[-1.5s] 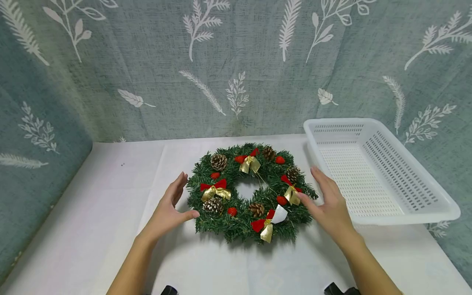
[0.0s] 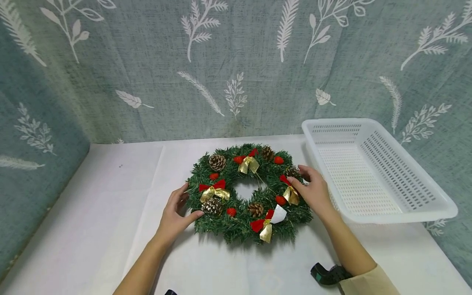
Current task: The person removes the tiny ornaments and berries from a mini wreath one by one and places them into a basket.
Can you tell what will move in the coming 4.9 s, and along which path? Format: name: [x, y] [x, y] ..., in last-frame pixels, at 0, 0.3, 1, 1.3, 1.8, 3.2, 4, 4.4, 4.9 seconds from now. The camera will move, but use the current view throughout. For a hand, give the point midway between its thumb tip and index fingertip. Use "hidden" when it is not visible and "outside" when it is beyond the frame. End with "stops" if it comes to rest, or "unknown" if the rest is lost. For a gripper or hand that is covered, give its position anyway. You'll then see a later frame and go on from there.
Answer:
small pine cone with white tips: [293, 173] [292, 174] [293, 174] [293, 173] [295, 173] [310, 166] [348, 155] [375, 151] [386, 153]
right hand: [287, 172] [286, 174] [287, 174] [288, 174] [291, 173] [307, 165] [346, 155] [373, 151] [386, 148]

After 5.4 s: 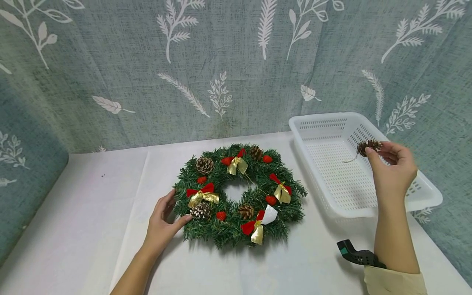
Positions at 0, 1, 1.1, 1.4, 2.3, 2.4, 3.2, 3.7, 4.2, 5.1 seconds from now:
small pine cone with white tips: [369, 147] [317, 156] stops
right hand: [366, 144] [354, 145] [353, 145] [343, 145] [316, 155] [313, 157] [281, 179] [269, 190] [265, 196] [266, 200]

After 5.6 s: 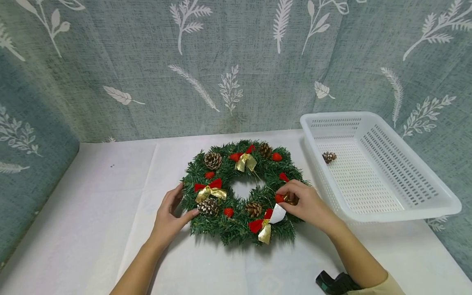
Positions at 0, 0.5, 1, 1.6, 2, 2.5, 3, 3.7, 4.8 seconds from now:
small red berry ornament: [279, 198] [279, 197] [279, 198] [281, 193] [282, 190] [287, 186] [298, 179] [320, 170] [362, 156]
right hand: [272, 200] [273, 199] [271, 199] [272, 196] [275, 194] [278, 188] [289, 181] [311, 172] [353, 156]

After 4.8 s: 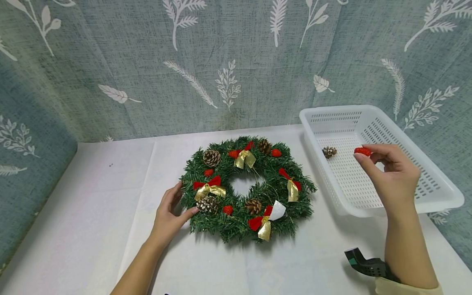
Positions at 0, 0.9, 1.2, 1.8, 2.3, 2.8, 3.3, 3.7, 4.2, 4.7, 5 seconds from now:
small red berry ornament: [362, 152] [379, 147] [378, 148] [359, 165] stops
right hand: [353, 151] [370, 145] [369, 146] [368, 146] [363, 146] [355, 146] [342, 150] [323, 157] [303, 167] [293, 176] [279, 182]

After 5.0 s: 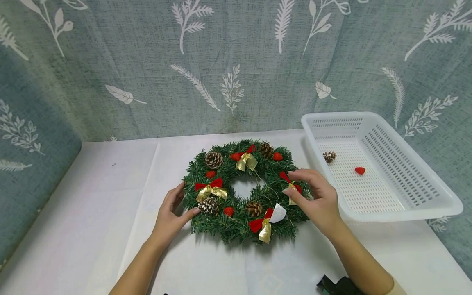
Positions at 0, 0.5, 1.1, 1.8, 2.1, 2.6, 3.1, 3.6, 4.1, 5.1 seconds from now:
golden brown pine cone: [254, 208] [254, 208] [254, 208] [254, 208] [255, 208] [255, 208] [255, 207] [256, 205] [258, 203] [268, 196]
right hand: [280, 184] [263, 190] [252, 202] [247, 207] [245, 209] [244, 209] [247, 208] [248, 207] [250, 205] [260, 198]

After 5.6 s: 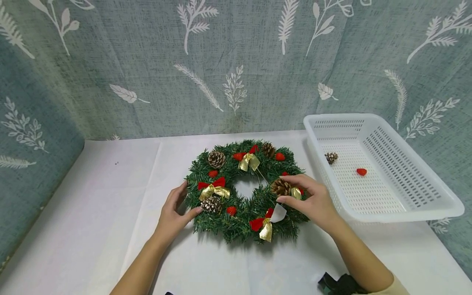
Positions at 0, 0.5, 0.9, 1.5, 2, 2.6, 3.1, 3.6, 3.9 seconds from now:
golden brown pine cone: [281, 188] [293, 180] [315, 169] [346, 158] [366, 152] [368, 152] [368, 152] [354, 187] [354, 187]
right hand: [273, 190] [285, 183] [306, 173] [337, 160] [358, 153] [360, 153] stops

